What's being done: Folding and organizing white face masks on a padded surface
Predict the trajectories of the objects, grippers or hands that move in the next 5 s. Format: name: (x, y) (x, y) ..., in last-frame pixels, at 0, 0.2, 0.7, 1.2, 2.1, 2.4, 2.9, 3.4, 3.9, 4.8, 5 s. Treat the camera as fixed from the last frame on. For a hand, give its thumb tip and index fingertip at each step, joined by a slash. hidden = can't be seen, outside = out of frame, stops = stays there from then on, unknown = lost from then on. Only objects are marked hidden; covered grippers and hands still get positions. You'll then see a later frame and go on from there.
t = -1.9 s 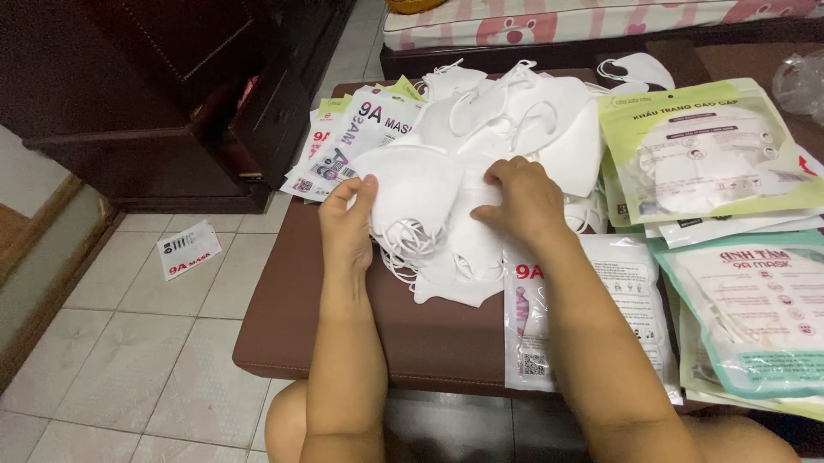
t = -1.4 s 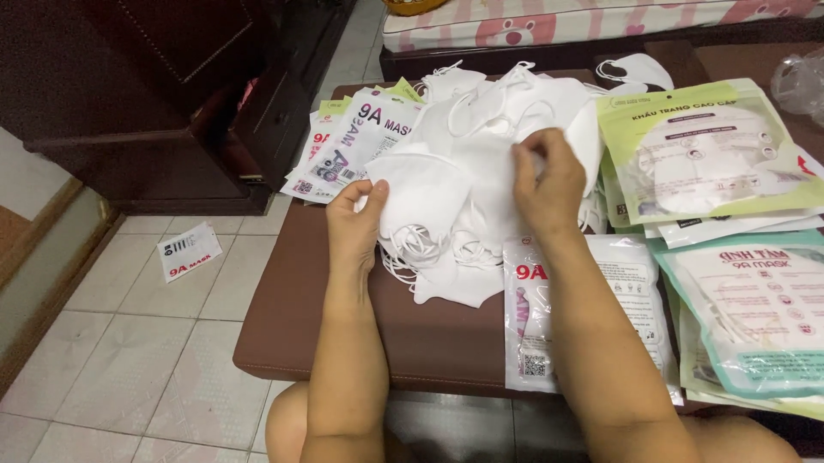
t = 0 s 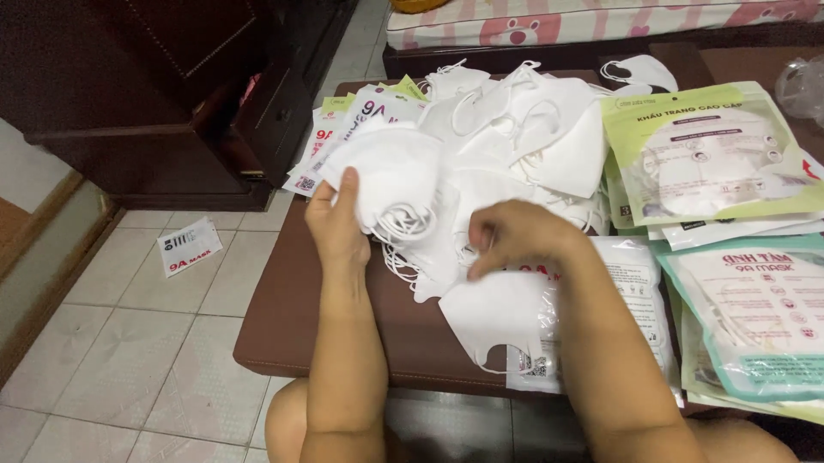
stack of white face masks: (390, 177) (385, 176) (431, 234) (426, 209) (425, 210) (421, 207) (424, 210) (422, 196) (427, 210) (420, 204) (418, 205)
white face mask: (493, 315) (491, 325) (449, 225) hidden hidden hidden hidden hidden hidden hidden hidden
white face mask: hidden hidden hidden hidden (488, 211) (484, 208) (497, 155) (524, 122) (435, 197) hidden hidden
left hand: (353, 167)/(352, 167) (344, 164)/(342, 166) (414, 191)/(421, 197) (392, 175)/(387, 175) (391, 176)/(384, 175) (387, 175)/(381, 173) (397, 180)/(389, 178) (385, 177)/(386, 173) (394, 180)/(401, 170) (392, 188)/(395, 171) (391, 189)/(396, 171)
right hand: (472, 272)/(477, 243) (469, 303)/(468, 283) (458, 200)/(468, 189) (493, 209)/(492, 174) (505, 190)/(502, 185) (506, 189)/(504, 184) (548, 139)/(547, 133) (592, 130)/(596, 126) (475, 168)/(476, 163) (527, 179)/(538, 167) (523, 165)/(528, 159)

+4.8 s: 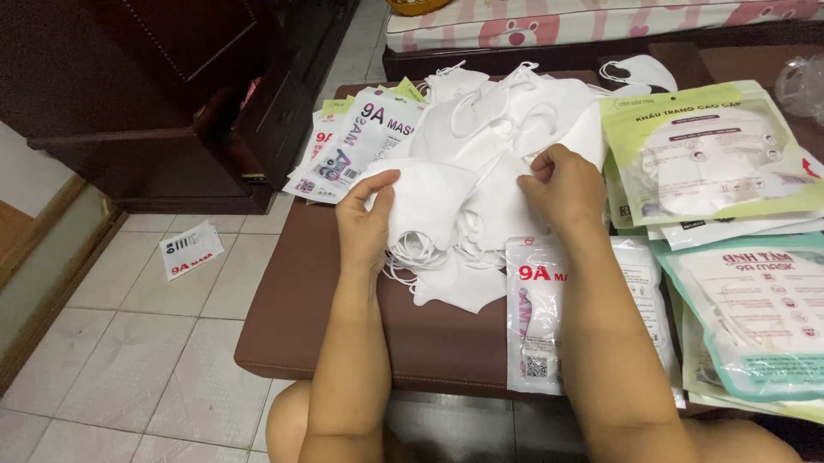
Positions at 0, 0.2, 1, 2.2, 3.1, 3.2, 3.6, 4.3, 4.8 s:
white face mask: (502, 199) (497, 193) (510, 156) hidden hidden hidden hidden hidden hidden
white face mask: hidden hidden hidden hidden (483, 200) (484, 200) (489, 194) (439, 182) hidden
left hand: (392, 190)/(395, 172) (391, 190)/(396, 173) (387, 191)/(394, 174) (403, 192)/(403, 169) (373, 177)/(374, 184) (375, 177)/(375, 185) (379, 179)/(379, 187) (406, 182)/(399, 184) (399, 185)/(391, 178)
right hand: (527, 180)/(537, 168) (523, 166)/(528, 160) (545, 136)/(545, 132) (515, 147)/(511, 160) (499, 204)/(508, 175) (501, 202)/(507, 179) (511, 172)/(519, 164) (483, 165)/(491, 158) (514, 163)/(522, 153)

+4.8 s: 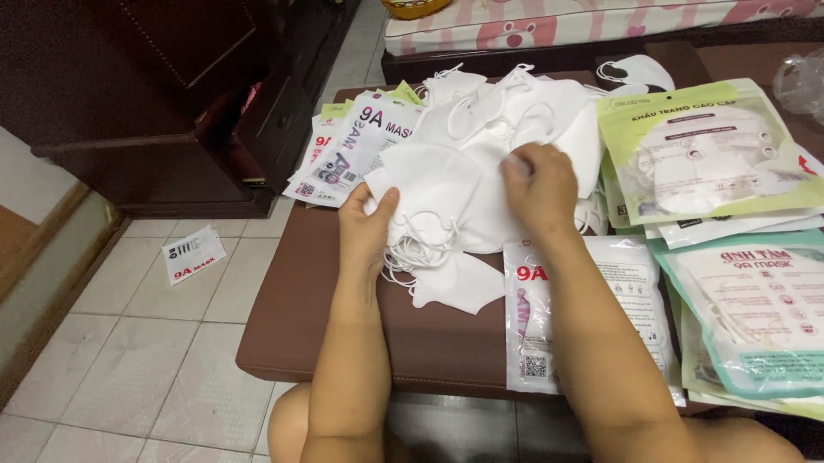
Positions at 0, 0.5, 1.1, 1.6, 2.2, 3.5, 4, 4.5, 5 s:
stack of white face masks: (422, 195) (410, 193) (382, 181) (352, 174) (361, 175) (367, 184) (362, 181) (359, 177) (367, 184)
white face mask: (489, 199) (477, 174) hidden hidden hidden hidden hidden hidden hidden
white face mask: (458, 283) (458, 283) (458, 283) (458, 283) (458, 283) (456, 287) (441, 283) (462, 186) (452, 183)
left hand: (398, 187)/(390, 180) (396, 185)/(391, 170) (371, 188)/(312, 162) (339, 192)/(334, 180) (347, 198)/(355, 182) (349, 172)/(345, 176) (346, 173)/(344, 175) (342, 171)/(339, 173) (349, 173)/(348, 175)
right hand: (511, 164)/(519, 154) (523, 145)/(531, 142) (519, 144)/(528, 144) (453, 208)/(461, 189) (468, 204)/(470, 192) (463, 295)/(460, 277) (459, 302)/(453, 288) (508, 174)/(510, 156) (466, 216)/(447, 197)

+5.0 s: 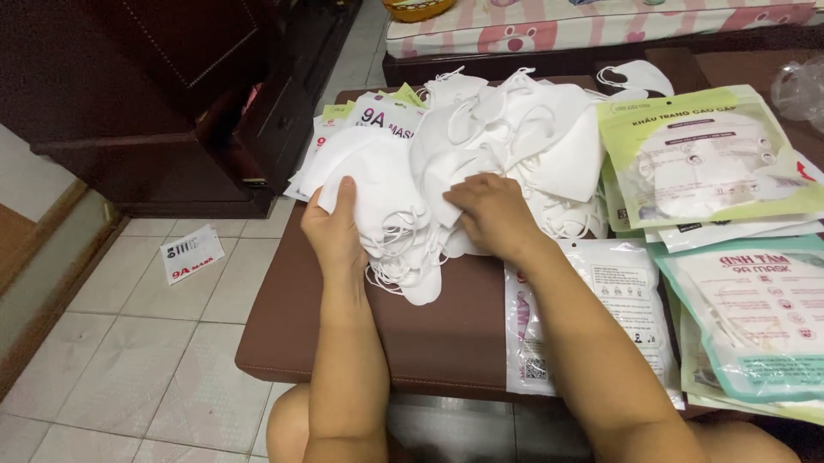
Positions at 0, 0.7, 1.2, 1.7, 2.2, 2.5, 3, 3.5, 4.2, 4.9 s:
stack of white face masks: (369, 184) (409, 190) (340, 172) (360, 175) (363, 176) (364, 176) (368, 181) (406, 191) (380, 184) (376, 179)
white face mask: (453, 184) (435, 196) hidden hidden hidden hidden hidden hidden hidden hidden
white face mask: hidden hidden (420, 208) (428, 209) (437, 208) (442, 206) (455, 181) (437, 194) hidden hidden
left hand: (352, 172)/(350, 174) (363, 166)/(397, 172) (310, 174)/(315, 166) (329, 170)/(328, 164) (337, 169)/(332, 164) (336, 169)/(330, 166) (346, 172)/(338, 168) (402, 182)/(390, 177) (361, 177)/(342, 161) (355, 180)/(308, 160)
right hand: (467, 216)/(449, 197) (457, 178)/(453, 181) (432, 222)/(438, 191) (436, 232)/(435, 202) (447, 215)/(449, 206) (462, 205)/(468, 196) (500, 165)/(501, 160) (482, 171)/(486, 166) (469, 183)/(471, 178) (448, 197)/(452, 183)

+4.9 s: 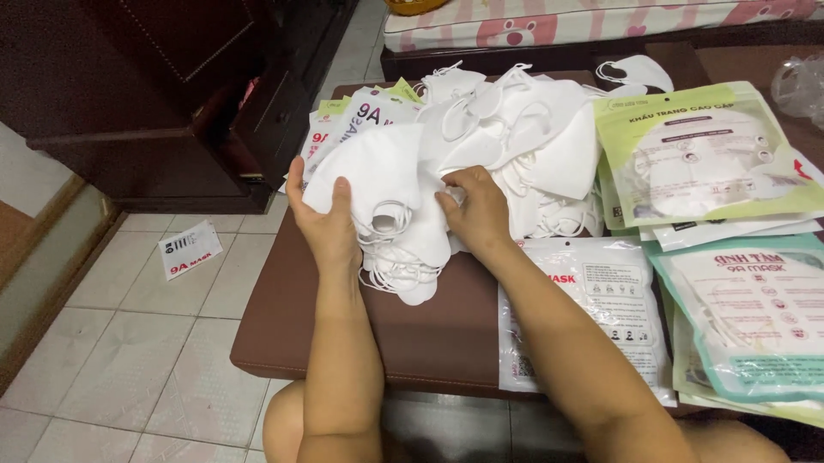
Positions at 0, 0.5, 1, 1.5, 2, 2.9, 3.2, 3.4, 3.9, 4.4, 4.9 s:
stack of white face masks: (368, 176) (367, 192) (401, 196) (336, 205) (361, 231) (335, 215) (339, 216) (338, 216) (367, 223) (329, 210) (323, 211)
white face mask: (430, 219) (444, 166) (417, 193) hidden hidden hidden hidden hidden hidden hidden hidden
white face mask: hidden hidden hidden (416, 212) (443, 181) hidden hidden hidden hidden hidden hidden
left hand: (347, 177)/(300, 157) (357, 188)/(329, 178) (402, 181)/(377, 170) (320, 197)/(258, 178) (332, 231)/(352, 223) (316, 207)/(311, 210) (321, 207)/(314, 209) (318, 208)/(311, 210) (346, 203)/(348, 210) (312, 207)/(302, 208) (303, 206)/(291, 209)
right hand: (441, 194)/(446, 180) (489, 155)/(488, 151) (463, 173)/(461, 172) (438, 214)/(447, 190) (472, 185)/(477, 174) (430, 222)/(436, 195) (440, 211)/(440, 202) (462, 191)/(461, 180) (461, 185)/(454, 185) (432, 217)/(436, 197) (427, 232)/(434, 199)

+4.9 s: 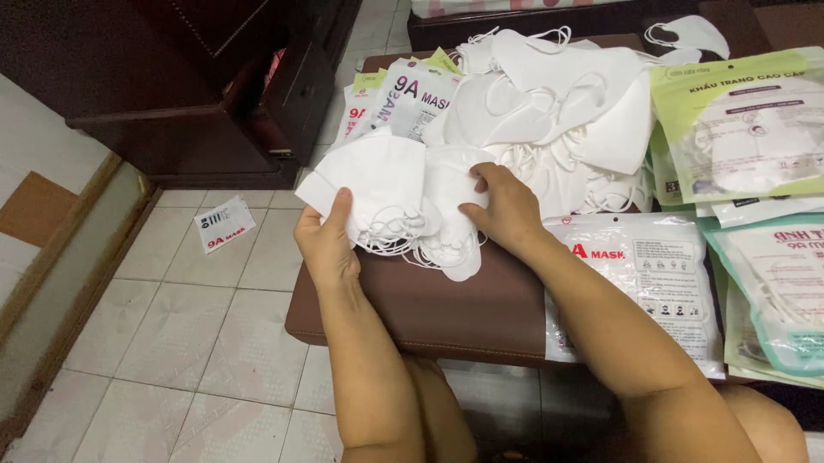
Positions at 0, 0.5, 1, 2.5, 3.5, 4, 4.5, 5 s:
stack of white face masks: (367, 188) (370, 188) (386, 195) (396, 191) (417, 189) (326, 169) (335, 171) (394, 179)
white face mask: (451, 193) (454, 190) (482, 160) (406, 178) hidden hidden hidden hidden
white face mask: hidden hidden hidden (473, 194) (456, 174) hidden hidden hidden
white face mask: hidden hidden hidden hidden hidden (448, 196) (443, 193) (487, 152)
left hand: (349, 184)/(336, 186) (353, 184)/(340, 185) (369, 187)/(356, 186) (389, 189)/(371, 181) (415, 180)/(409, 174) (328, 193)/(335, 184) (333, 184)/(331, 181) (384, 195)/(331, 153)
right hand: (467, 208)/(475, 174) (469, 207)/(474, 186) (523, 144)/(520, 139) (489, 191)/(499, 160) (482, 175)/(488, 175) (474, 190)/(481, 173) (464, 201)/(465, 173) (516, 143)/(517, 142)

